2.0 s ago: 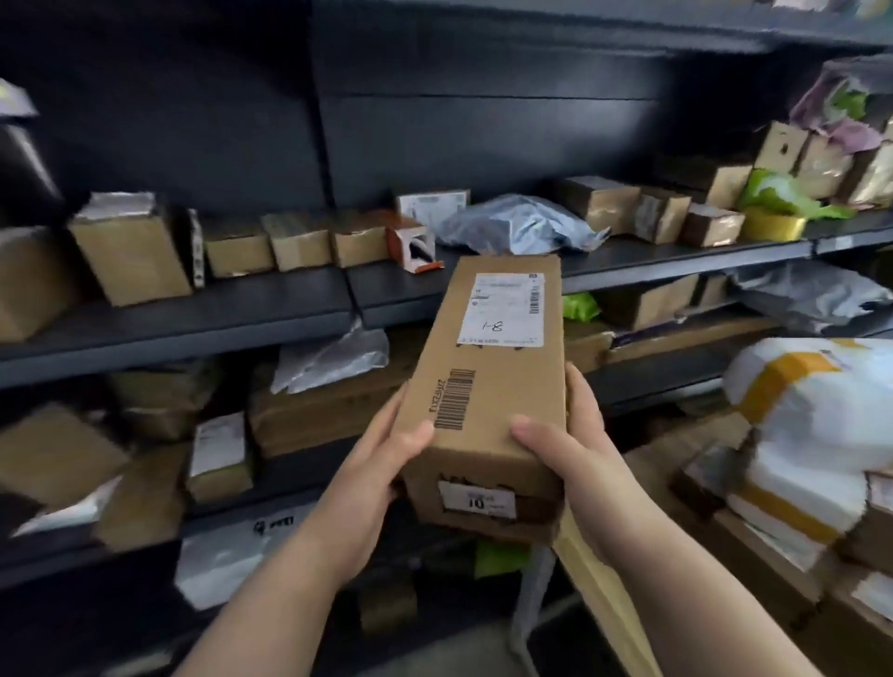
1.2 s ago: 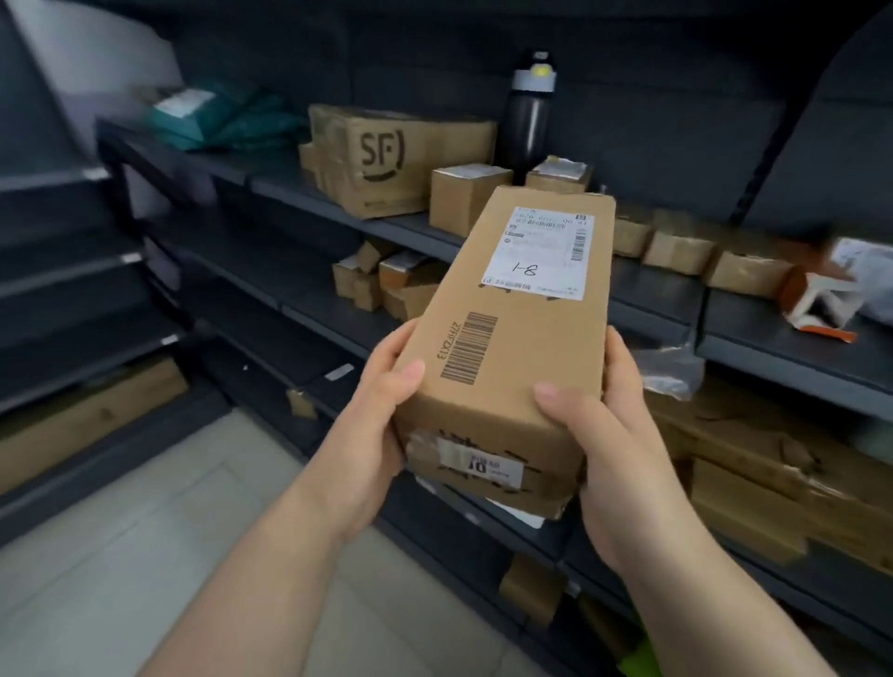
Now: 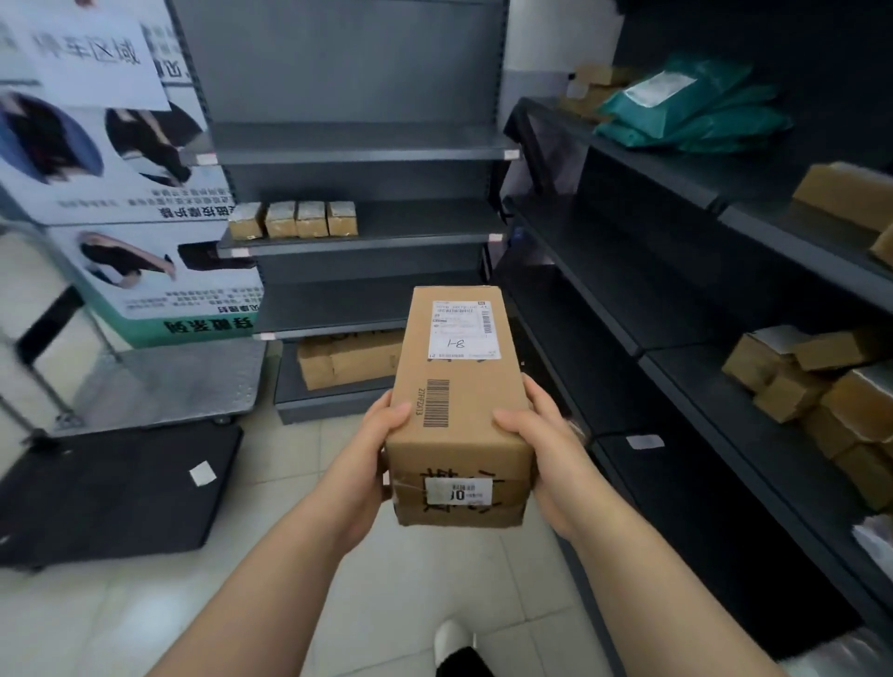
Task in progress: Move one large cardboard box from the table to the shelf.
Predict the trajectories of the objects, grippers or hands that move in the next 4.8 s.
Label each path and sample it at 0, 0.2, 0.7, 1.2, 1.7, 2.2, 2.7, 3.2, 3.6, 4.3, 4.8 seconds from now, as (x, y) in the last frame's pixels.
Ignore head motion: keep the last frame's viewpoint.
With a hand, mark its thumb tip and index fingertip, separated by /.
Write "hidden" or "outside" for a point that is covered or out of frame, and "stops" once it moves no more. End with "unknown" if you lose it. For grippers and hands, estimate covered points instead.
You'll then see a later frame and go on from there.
long brown cardboard box: (458, 402) (437, 378) (362, 368) (320, 360) (308, 361) (303, 349) (299, 341) (296, 333) (297, 332) (292, 321) (288, 316)
left hand: (406, 401)/(419, 385) (401, 343)/(404, 339) (322, 310)/(331, 304) (255, 298)/(262, 293) (258, 305)/(264, 300) (266, 311)/(268, 301) (265, 320)/(260, 314) (269, 306)/(260, 296) (277, 324)/(275, 314) (274, 305)/(268, 289) (274, 303)/(268, 290)
right hand: (490, 406)/(511, 364) (463, 341)/(478, 314) (373, 305)/(377, 291) (294, 293)/(306, 282) (295, 304)/(297, 290) (294, 308)/(297, 297) (288, 316)/(299, 303) (285, 301)/(294, 289) (288, 324)/(290, 314) (282, 307)/(279, 290) (280, 303)/(282, 286)

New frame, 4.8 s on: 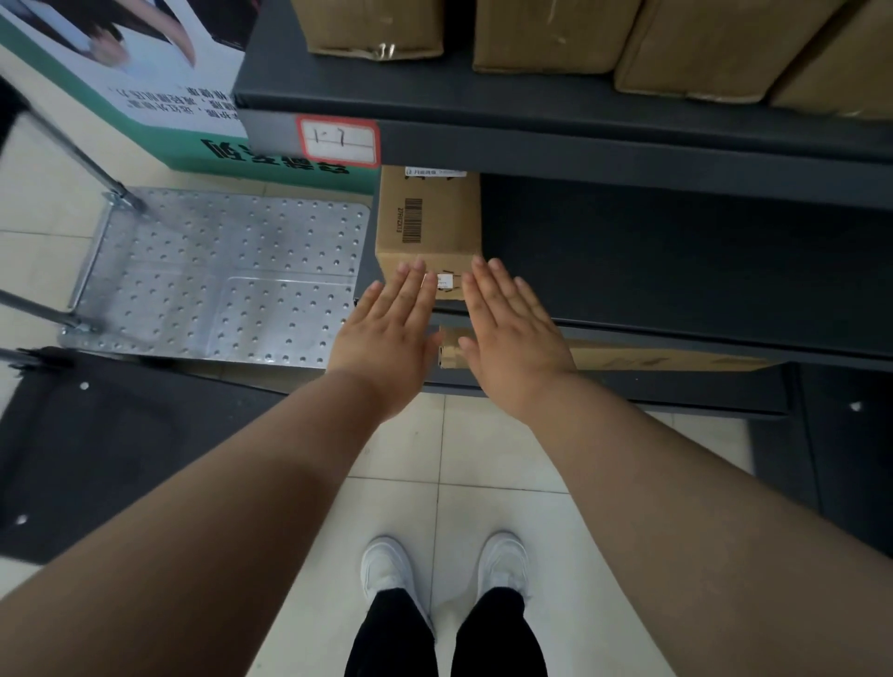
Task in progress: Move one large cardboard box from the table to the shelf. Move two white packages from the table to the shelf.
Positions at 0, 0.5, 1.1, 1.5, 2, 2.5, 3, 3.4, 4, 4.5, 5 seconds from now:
long brown cardboard box: (430, 223) (434, 244) stops
left hand: (439, 321)/(426, 260) (440, 493)/(425, 377) unknown
right hand: (460, 324)/(471, 258) (472, 489)/(519, 395) unknown

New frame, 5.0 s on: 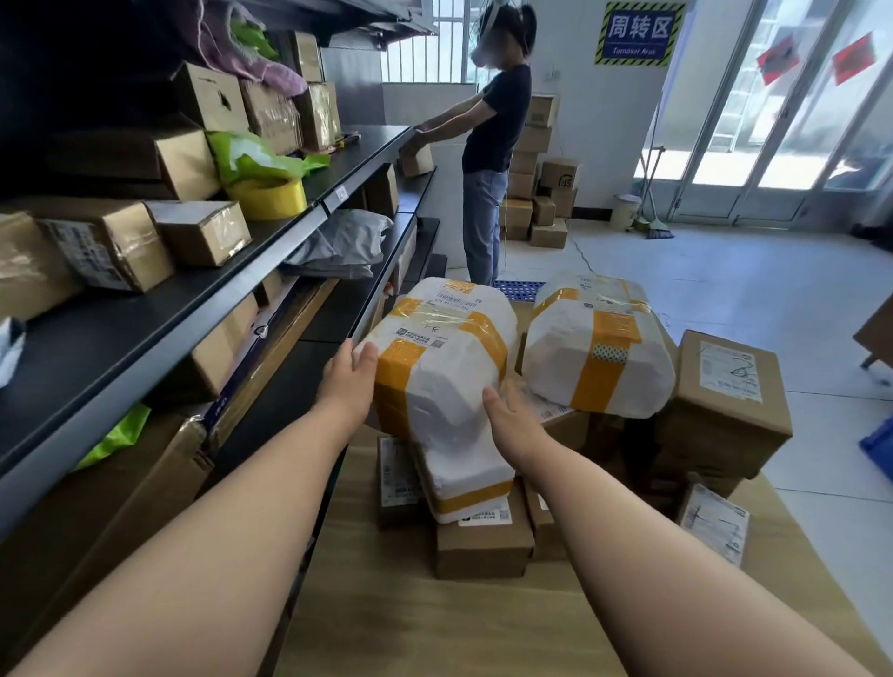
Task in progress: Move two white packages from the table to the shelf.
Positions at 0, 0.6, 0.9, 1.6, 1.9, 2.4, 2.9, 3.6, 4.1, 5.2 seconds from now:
white foam package with orange tape: (438, 356) (428, 355) (418, 337) (387, 433) (409, 551) outside hidden hidden hidden hidden
left hand: (370, 341)/(349, 335) (363, 333)/(353, 347) (357, 349)/(345, 349) (355, 491)/(290, 453) outside/(321, 628) outside unknown
right hand: (482, 380)/(502, 370) (453, 358)/(490, 351) (446, 377)/(489, 340) (458, 447)/(468, 400) (506, 535)/(495, 473) outside unknown

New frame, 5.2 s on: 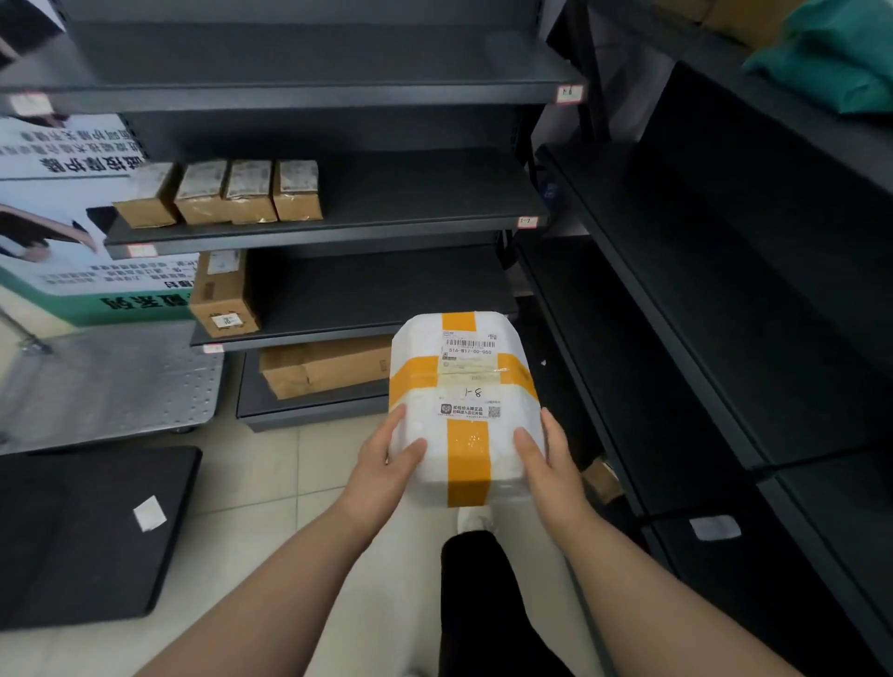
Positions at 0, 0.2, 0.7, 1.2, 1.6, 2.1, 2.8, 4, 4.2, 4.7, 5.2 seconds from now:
white foam package with orange tape: (465, 408) (467, 353) (478, 301) (470, 290) (474, 281) (475, 274) (473, 261) (470, 252) (470, 252) hidden hidden
left hand: (425, 433)/(408, 402) (441, 377)/(419, 359) (461, 335)/(443, 322) (461, 317)/(441, 312) (464, 303)/(449, 293) (472, 342)/(473, 314) (467, 289)/(467, 263) (573, 302)/(602, 275) (665, 381)/(716, 359) outside unknown
right hand: (514, 429)/(533, 404) (509, 373)/(522, 356) (511, 325)/(522, 315) (494, 316)/(506, 305) (499, 298)/(504, 289) (493, 339)/(490, 318) (485, 288)/(487, 264) (578, 314)/(613, 286) (690, 375)/(745, 350) outside unknown

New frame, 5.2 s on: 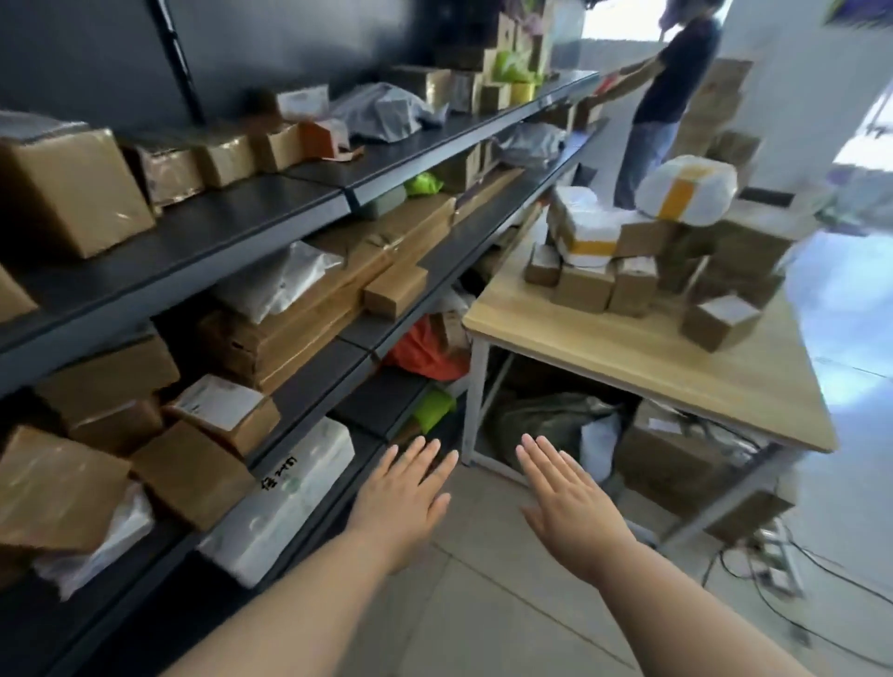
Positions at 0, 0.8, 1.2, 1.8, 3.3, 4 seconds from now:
white foam package with orange tape and patterned patch: (687, 190) (687, 190) (687, 190) (687, 190) (670, 157) (547, 214)
left hand: (447, 491)/(457, 439) (599, 323)/(609, 300) (651, 286)/(654, 264) (655, 192)/(660, 169) (648, 150)/(626, 159) (542, 218)/(518, 220)
right hand: (524, 509)/(529, 469) (667, 340)/(688, 311) (723, 282)/(740, 253) (724, 209)/(749, 182) (709, 150)/(712, 164) (592, 204)/(582, 202)

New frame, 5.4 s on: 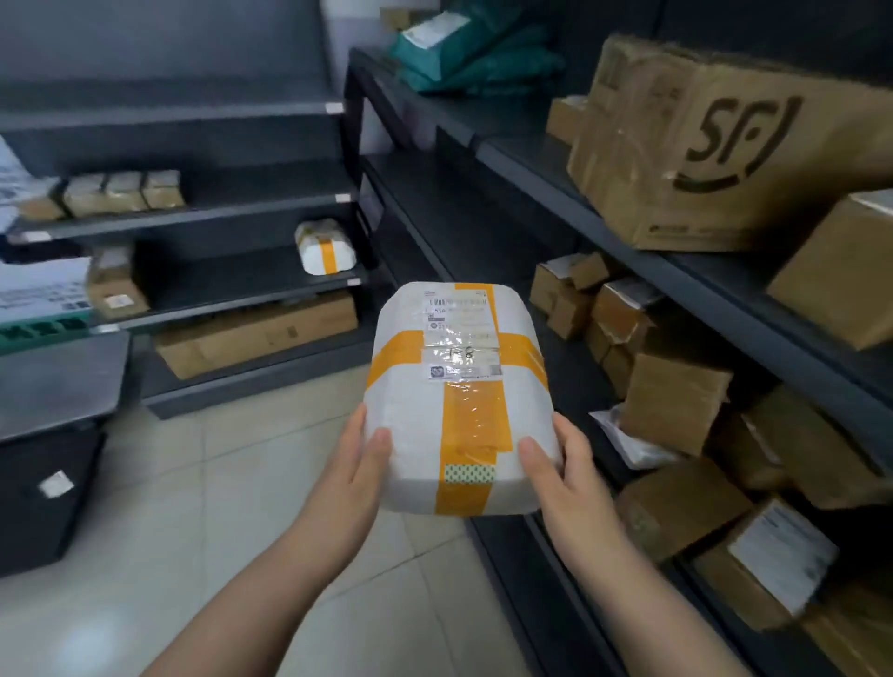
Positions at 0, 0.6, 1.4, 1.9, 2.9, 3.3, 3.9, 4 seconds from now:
white foam package with orange tape and patterned patch: (459, 396) (287, 330) (186, 259) (195, 224) (246, 255) (254, 256) (257, 249) (257, 247)
left hand: (385, 415)/(386, 387) (225, 350)/(223, 346) (134, 265)/(147, 281) (157, 223)/(168, 242) (230, 264)/(225, 267) (241, 273)/(232, 268) (258, 272)/(252, 260) (257, 270)/(251, 257)
right hand: (519, 438)/(540, 405) (333, 334)/(359, 318) (230, 262)/(251, 254) (229, 226)/(248, 227) (270, 262)/(281, 259) (277, 271)/(282, 259) (272, 277)/(270, 261) (272, 274)/(269, 257)

